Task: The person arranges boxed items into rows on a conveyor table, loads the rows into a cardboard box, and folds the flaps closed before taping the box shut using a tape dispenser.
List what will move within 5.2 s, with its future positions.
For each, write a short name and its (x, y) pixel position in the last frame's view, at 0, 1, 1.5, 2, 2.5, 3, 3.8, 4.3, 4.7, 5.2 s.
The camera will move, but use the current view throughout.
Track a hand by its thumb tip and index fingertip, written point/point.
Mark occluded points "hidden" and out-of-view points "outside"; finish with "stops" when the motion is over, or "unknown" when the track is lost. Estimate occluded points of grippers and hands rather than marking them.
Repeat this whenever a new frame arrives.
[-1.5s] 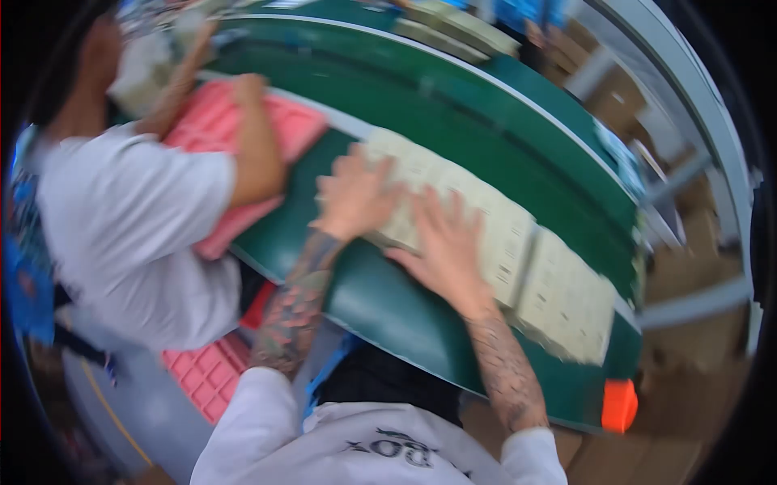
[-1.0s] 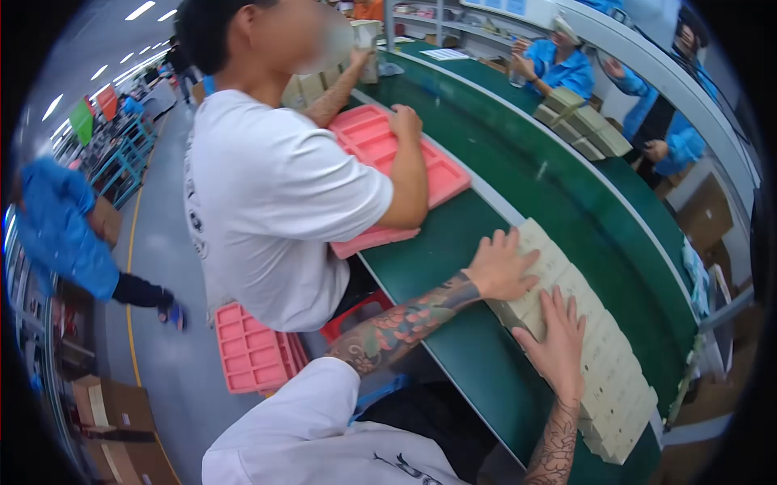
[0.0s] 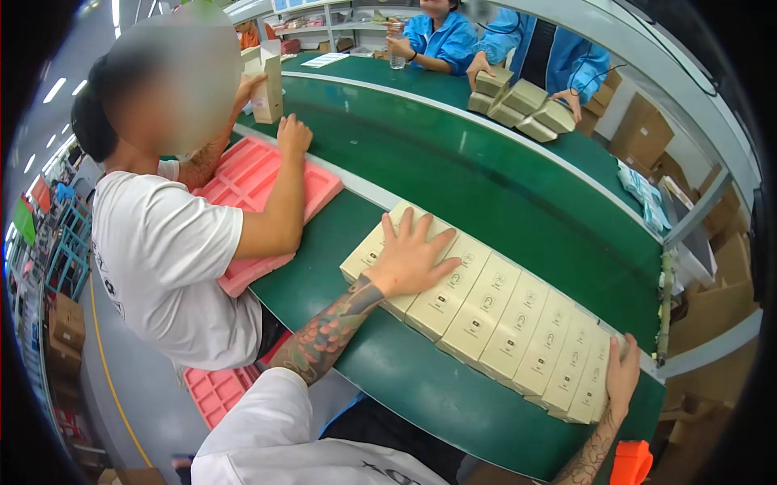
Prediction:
row of cream product boxes: (500, 315) (505, 324) (519, 328) (523, 313) (467, 358) (509, 321) (519, 330) (519, 329) (520, 331) (508, 316)
right hand: (618, 342)/(628, 334) (638, 345)/(627, 337) (635, 350)/(624, 345) (629, 360)/(640, 336) (635, 354)/(625, 354) (636, 349)/(625, 344) (634, 341)/(623, 335) stops

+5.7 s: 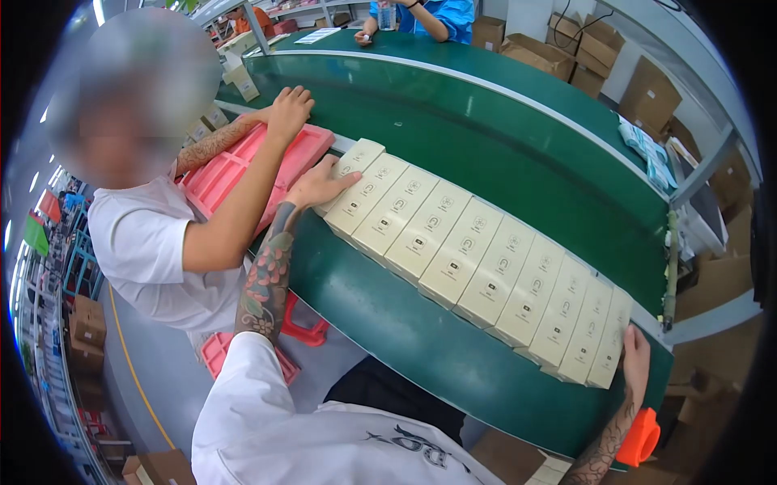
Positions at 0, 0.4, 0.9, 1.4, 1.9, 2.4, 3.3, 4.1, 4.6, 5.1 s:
row of cream product boxes: (480, 261) (455, 251) (453, 247) (455, 245) (448, 242) (443, 225) (461, 256) outside outside outside
left hand: (358, 176)/(339, 167) (356, 189)/(328, 171) (360, 189)/(334, 168) (364, 184)/(339, 168) (362, 189)/(338, 172) (333, 209)/(306, 178) (333, 228)/(320, 191) (565, 446)/(606, 410) outside (584, 445)/(566, 456)
right hand: (631, 326)/(624, 324) (615, 334)/(609, 338) (613, 321)/(613, 334) (614, 317)/(614, 330) (612, 316)/(620, 323) (625, 350)/(649, 348) (586, 365)/(620, 355) unknown

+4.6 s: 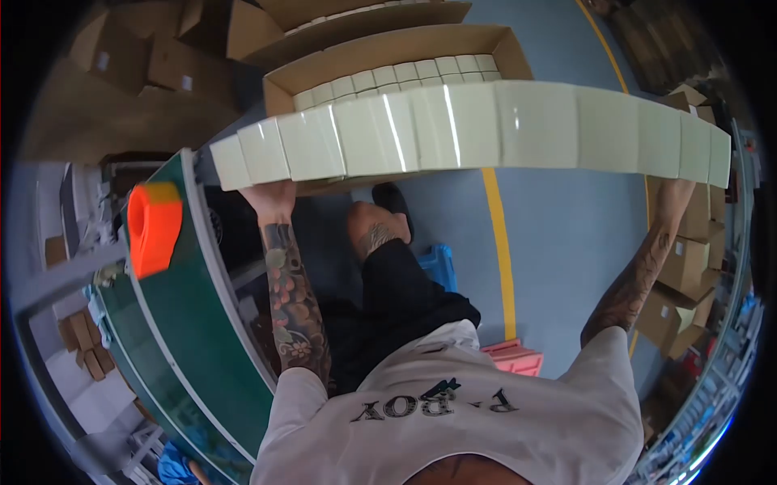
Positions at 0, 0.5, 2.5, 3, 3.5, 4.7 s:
row of cream product boxes: (486, 127) (436, 142) hidden (415, 159) (415, 163) (411, 146)
left hand: (231, 160)/(257, 127) (249, 169)/(279, 161) unknown
right hand: (662, 149)/(672, 138) (552, 120)/(558, 112) unknown

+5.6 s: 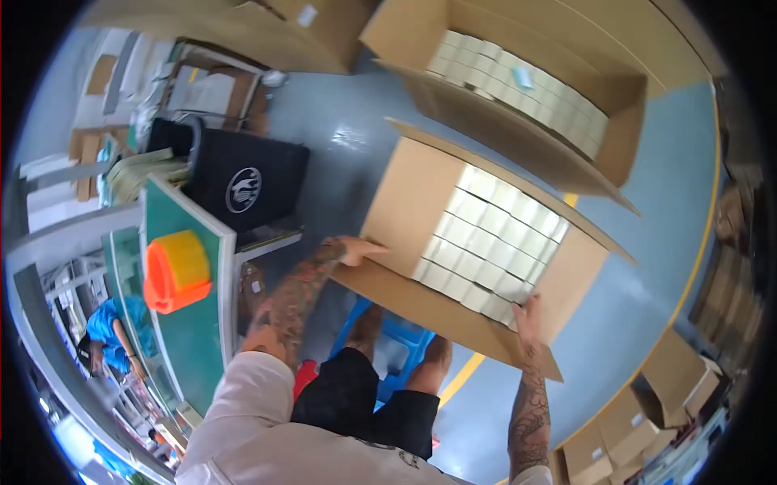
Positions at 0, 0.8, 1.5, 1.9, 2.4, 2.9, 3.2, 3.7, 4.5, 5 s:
large cardboard box: (483, 249) (478, 244) (470, 225) (467, 221) (461, 229) (465, 237) (465, 235) (460, 230) (463, 235) (473, 232)
orange tape dispenser: (177, 272) (177, 272) (177, 272) (177, 272) (177, 272) (177, 272) (177, 272) (177, 272) (448, 184) (404, 217)
left hand: (355, 261)/(388, 251) (364, 270)/(367, 257) (377, 251)/(365, 237) (397, 227)/(366, 207) (395, 226)/(364, 207) (385, 195)/(374, 184) (379, 194)/(376, 185) (373, 194)/(369, 183) (374, 190)/(378, 184) (378, 192)/(377, 185)
right hand: (514, 306)/(529, 296) (510, 292)/(526, 284) (502, 306)/(518, 303) (477, 202)/(486, 183) (453, 217)/(456, 194) (473, 250)/(482, 227) (487, 252)/(495, 232) (173, 308)/(140, 256) (457, 178)/(440, 170) (400, 229)/(405, 196)

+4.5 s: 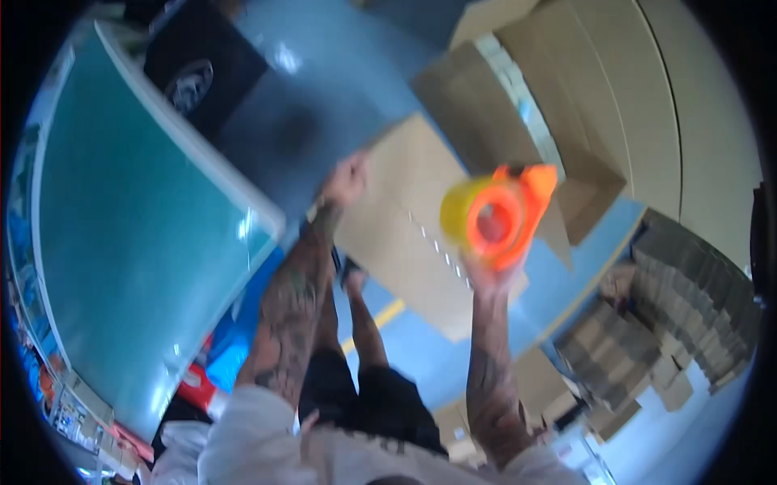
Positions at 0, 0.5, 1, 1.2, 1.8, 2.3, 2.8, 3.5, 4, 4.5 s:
orange tape dispenser: (495, 216) (391, 202) (394, 207) (394, 206) (398, 205) (404, 207) (403, 216) (389, 201) (381, 191) (381, 192)
left hand: (370, 160)/(371, 152) (366, 160)/(362, 149) (372, 186)/(377, 192) (371, 183)/(377, 188) (368, 187)/(372, 183) (374, 178)/(377, 174) (368, 164)/(366, 169) (351, 144)/(348, 150) (347, 144)/(344, 149) (356, 155)/(346, 160)
right hand: (523, 226)/(506, 207) (393, 218)/(403, 182) (395, 225)/(404, 186) (394, 224)/(404, 185) (396, 222)/(401, 183) (395, 221)/(400, 183) (404, 230)/(415, 195) (388, 213)/(403, 182) (381, 198)/(392, 171) (380, 199)/(392, 171)

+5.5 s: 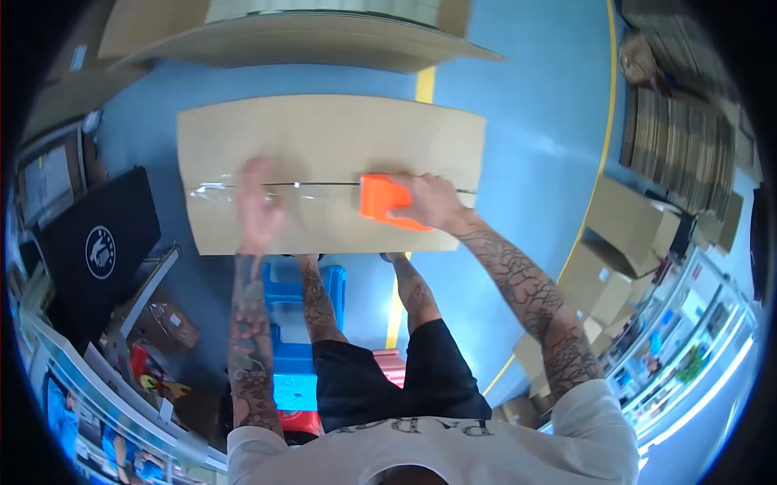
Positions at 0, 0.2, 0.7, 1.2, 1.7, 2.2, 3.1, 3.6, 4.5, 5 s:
orange tape dispenser: (393, 201) (478, 203) (495, 197) (499, 197) (483, 191) (507, 200) (495, 183) (492, 183) (441, 266) (415, 320)
left hand: (281, 192)/(265, 164) (420, 216)/(430, 162) (430, 211)/(445, 163) (429, 211)/(443, 163) (429, 211)/(444, 165) (495, 170)/(482, 160) (479, 102)/(467, 104) (474, 110)/(456, 105) (474, 121)/(462, 105) (378, 311)/(382, 305)
right hand: (392, 213)/(386, 176) (480, 214)/(474, 182) (500, 208)/(493, 180) (505, 209)/(499, 180) (472, 194)/(471, 180) (507, 215)/(520, 190) (495, 190)/(503, 177) (494, 192)/(503, 178) (442, 261)/(448, 259) (424, 323)/(419, 303)

